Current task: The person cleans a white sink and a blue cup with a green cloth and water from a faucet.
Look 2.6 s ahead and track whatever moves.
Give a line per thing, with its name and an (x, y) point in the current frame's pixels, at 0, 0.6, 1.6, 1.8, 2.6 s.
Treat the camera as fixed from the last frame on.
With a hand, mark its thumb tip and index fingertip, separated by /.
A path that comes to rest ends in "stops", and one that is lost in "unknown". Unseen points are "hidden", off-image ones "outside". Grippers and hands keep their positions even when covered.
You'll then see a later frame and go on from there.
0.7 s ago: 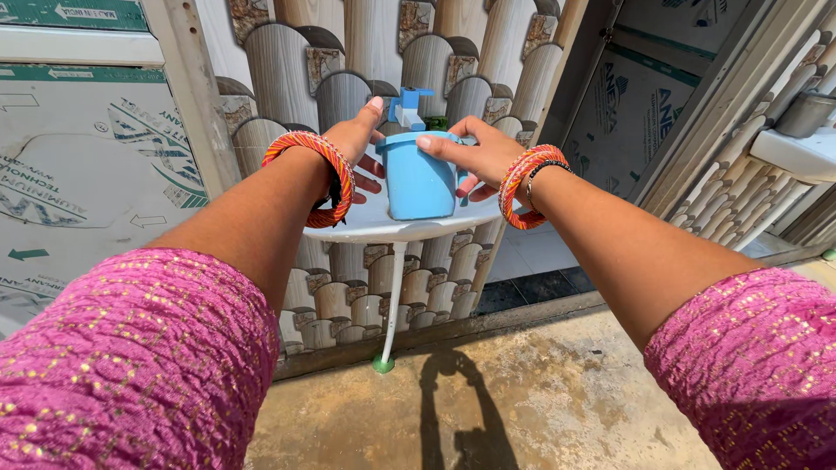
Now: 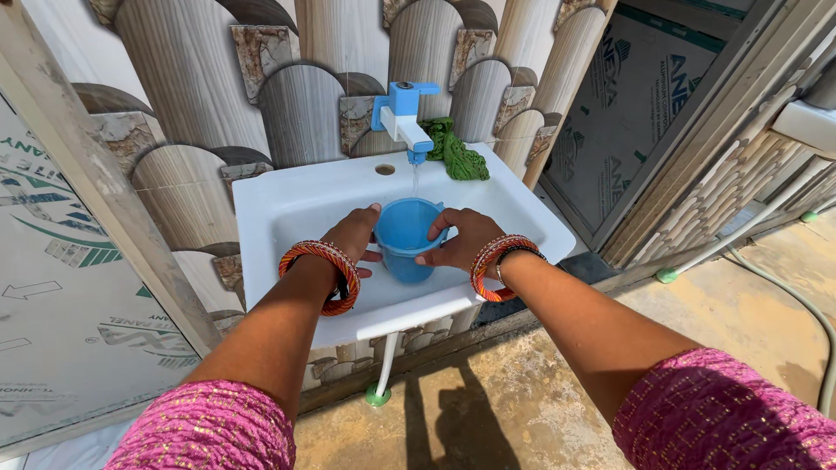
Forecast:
blue plastic cup: (409, 240) (408, 225) (480, 178) stops
left hand: (377, 205)/(377, 217) (394, 218)/(385, 191) (473, 116)/(493, 102) (473, 117)/(492, 105) (476, 166)/(458, 144)
right hand: (420, 267)/(436, 242) (480, 206)/(474, 186) (470, 163)/(453, 146) (420, 164)/(415, 137) (480, 168)/(461, 151)

